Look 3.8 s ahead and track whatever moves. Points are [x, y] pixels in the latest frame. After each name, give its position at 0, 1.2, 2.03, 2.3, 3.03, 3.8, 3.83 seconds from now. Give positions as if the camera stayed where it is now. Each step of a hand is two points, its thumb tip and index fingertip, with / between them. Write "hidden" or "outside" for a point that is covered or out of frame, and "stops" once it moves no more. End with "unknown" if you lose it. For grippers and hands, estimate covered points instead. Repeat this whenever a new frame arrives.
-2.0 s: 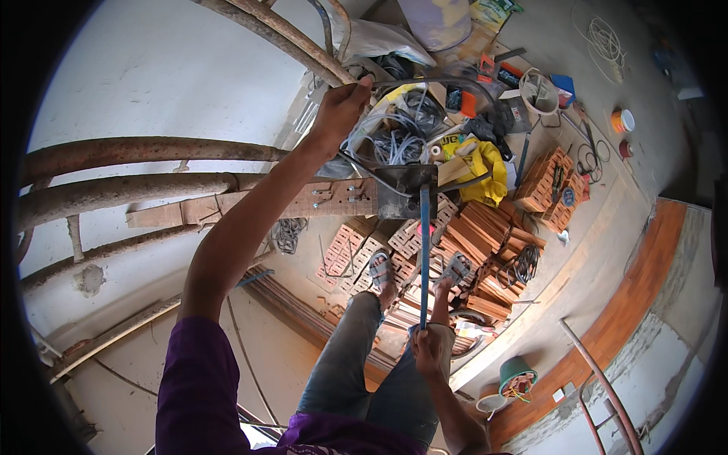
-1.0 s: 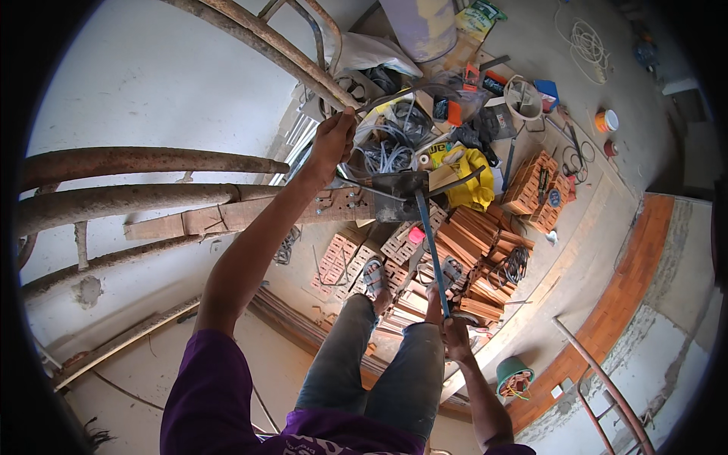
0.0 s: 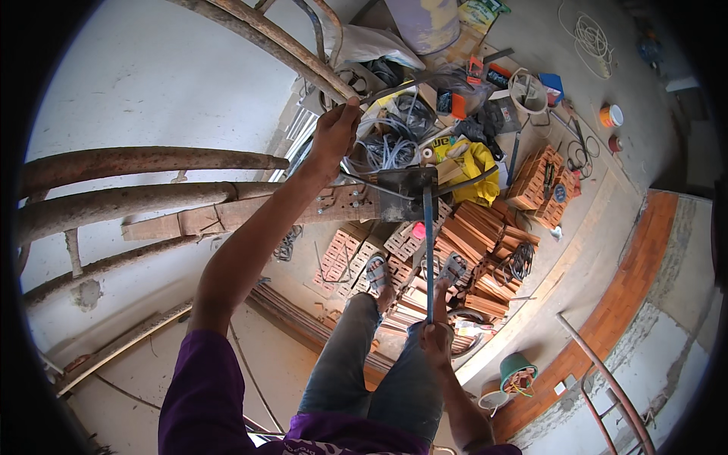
blue steel rebar bending lever: [430, 256] [443, 257] [413, 258] [414, 260] [400, 255] [420, 256] [420, 257]
right hand: [434, 324]/[427, 339] [459, 323]/[454, 337] [395, 324]/[387, 333] [392, 324]/[381, 333] [374, 315]/[364, 321] [408, 323]/[395, 335] [410, 323]/[397, 336]

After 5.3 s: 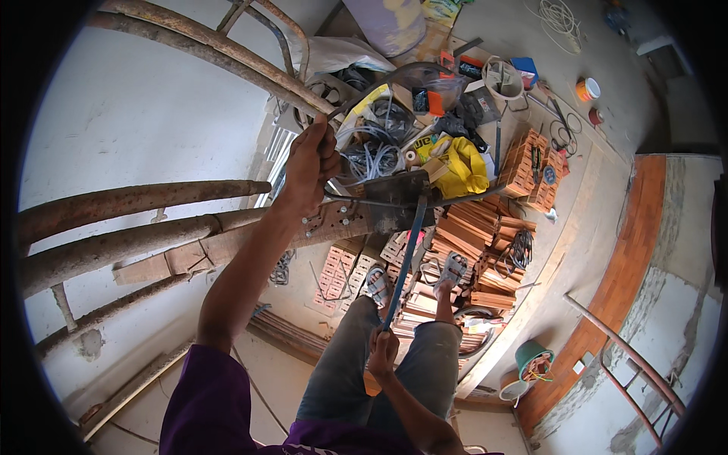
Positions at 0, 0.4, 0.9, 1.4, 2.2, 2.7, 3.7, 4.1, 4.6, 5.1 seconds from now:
bent dark steel rod: [328, 195] [328, 194] [316, 195] [299, 198] [306, 196] [305, 187] [310, 194] [313, 195] [309, 194] [316, 198]
blue steel rebar bending lever: [406, 265] [400, 260] [419, 269] [445, 265] [417, 270] [412, 272] [408, 272] [416, 270] [410, 268] [426, 270]
left hand: [320, 117]/[326, 140] [321, 118]/[326, 142] [311, 118]/[315, 140] [292, 124]/[297, 144] [295, 124]/[301, 144] [304, 111]/[309, 130] [305, 121]/[311, 140] [307, 120]/[314, 139] [303, 122]/[311, 140] [311, 125]/[317, 142]
right hand: [385, 334]/[374, 342] [369, 330]/[357, 336] [415, 340]/[403, 352] [470, 333]/[463, 353] [404, 342]/[394, 354] [391, 343]/[378, 356] [379, 343]/[367, 355] [400, 340]/[386, 353] [396, 337]/[386, 348] [411, 339]/[400, 356]

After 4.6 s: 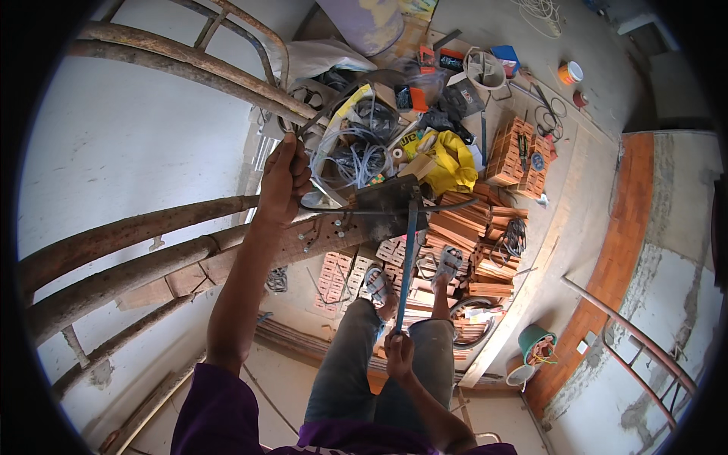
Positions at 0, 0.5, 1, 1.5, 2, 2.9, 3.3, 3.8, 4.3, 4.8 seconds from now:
bent dark steel rod: [303, 207] [310, 211] [310, 210] [308, 211] [311, 211] [315, 216] [308, 212] [302, 215] [295, 217] [304, 213]
blue steel rebar bending lever: [407, 267] [423, 268] [434, 265] [417, 265] [412, 269] [494, 281] [531, 245] [519, 175] [552, 183] [535, 175]
left hand: [290, 136]/[299, 154] [297, 139]/[306, 156] [300, 137]/[307, 154] [296, 139]/[304, 156] [296, 141]/[306, 158] [295, 135]/[309, 156] [287, 138]/[302, 156] [290, 140]/[309, 148] [270, 129]/[294, 140] [271, 147]/[306, 156]
right hand: [400, 336]/[391, 346] [415, 337]/[406, 353] [443, 335]/[435, 349] [413, 336]/[406, 349] [402, 340]/[391, 351] [456, 341]/[450, 345] [497, 314]/[494, 325] [493, 251]/[493, 267] [480, 199]/[493, 222] [483, 200]/[477, 205]

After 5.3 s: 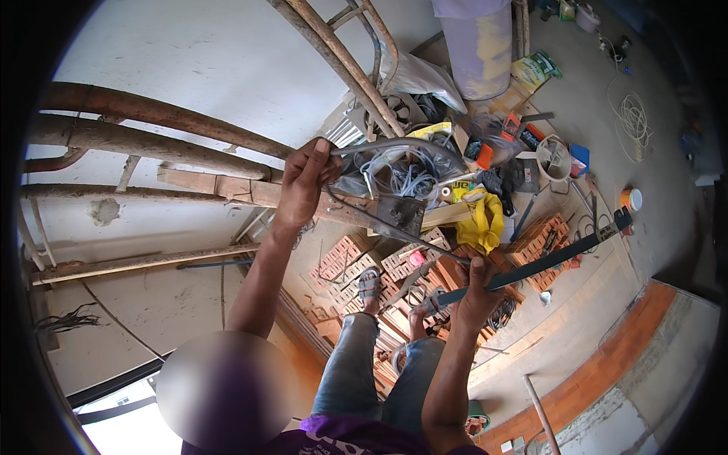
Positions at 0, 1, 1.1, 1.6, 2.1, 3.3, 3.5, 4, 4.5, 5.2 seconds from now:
bent dark steel rod: [330, 191] [440, 339] [442, 305] [440, 218] [439, 210] [438, 202] [439, 198] [441, 199] [442, 203] [444, 209]
blue steel rebar bending lever: [540, 265] [585, 280] [573, 255] [527, 118] [485, 91] [510, 256] [472, 262] [456, 260] [434, 270] [431, 276]
left hand: [319, 145]/[334, 167] [406, 208]/[434, 212] [412, 174]/[422, 173] [390, 137]/[386, 133] [361, 143]/[361, 142] [349, 158]/[353, 155] [349, 157]/[352, 154] [353, 155]/[357, 153] [359, 138]/[363, 142] [334, 114]/[346, 134]
right hand: [479, 260]/[475, 263] [514, 292]/[511, 302] [505, 261]/[501, 270] [468, 171]/[472, 185] [451, 157]/[453, 171] [512, 317]/[517, 330] [502, 314]/[507, 322] [479, 312]/[480, 317] [441, 321]/[440, 328] [434, 334]/[431, 346]

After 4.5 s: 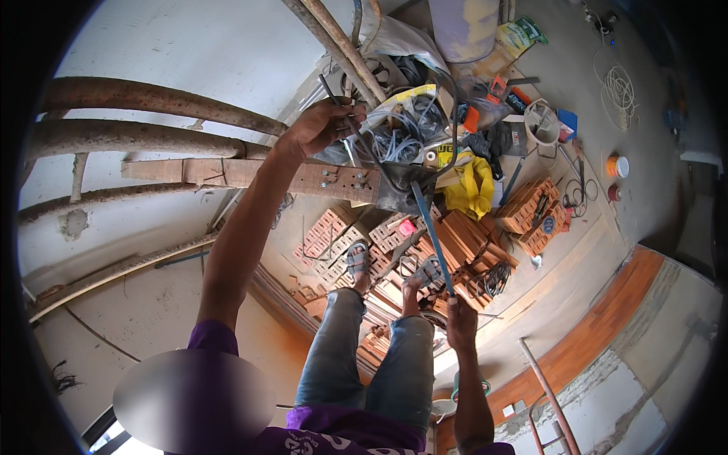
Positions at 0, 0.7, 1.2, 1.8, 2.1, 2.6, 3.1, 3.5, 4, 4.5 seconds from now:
bent dark steel rod: [446, 168] [450, 176] [448, 176] [456, 182] [455, 179] stops
blue steel rebar bending lever: [436, 242] [433, 249] [433, 250] [426, 257] [417, 259] [430, 256] [423, 260] [419, 257] [425, 257] [416, 256]
left hand: [346, 98]/[351, 102] [315, 72]/[331, 93] [314, 73]/[329, 95] [310, 80]/[325, 102] [311, 82]/[324, 103] [300, 95]/[313, 114] [303, 99]/[314, 120] [300, 102]/[314, 121] [286, 111]/[306, 133] [327, 145]/[326, 128]
right hand: [450, 298]/[447, 304] [444, 313]/[439, 324] [443, 319]/[436, 326] [423, 329]/[416, 335] [419, 328]/[413, 334] [444, 325]/[438, 337] [419, 332]/[409, 344] [413, 328]/[400, 341] [420, 327]/[412, 339] [405, 325]/[392, 336]

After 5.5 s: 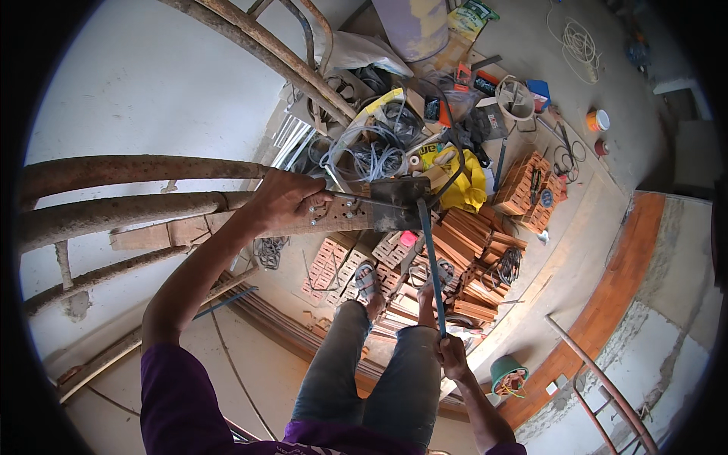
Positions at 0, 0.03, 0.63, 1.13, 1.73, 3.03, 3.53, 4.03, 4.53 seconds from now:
bent dark steel rod: [452, 180] [452, 180] [454, 184] [452, 183] [455, 189] [453, 187] [457, 189] [458, 192] [461, 202]
blue steel rebar bending lever: [433, 267] [433, 268] [416, 271] [421, 270] [406, 272] [438, 271] [423, 272] [427, 269] [417, 277]
left hand: [319, 198]/[314, 194] [319, 199]/[314, 194] [315, 188]/[305, 183] [322, 194]/[311, 187] [319, 195]/[310, 193] [304, 191]/[298, 188] [315, 183]/[301, 176] [313, 180]/[302, 173] [313, 184]/[300, 179]
right hand: [446, 339]/[439, 355] [445, 339]/[437, 355] [412, 341]/[401, 357] [418, 340]/[409, 357] [388, 345]/[375, 355] [458, 343]/[454, 361] [428, 341]/[420, 358] [433, 340]/[427, 355] [408, 345]/[399, 358]

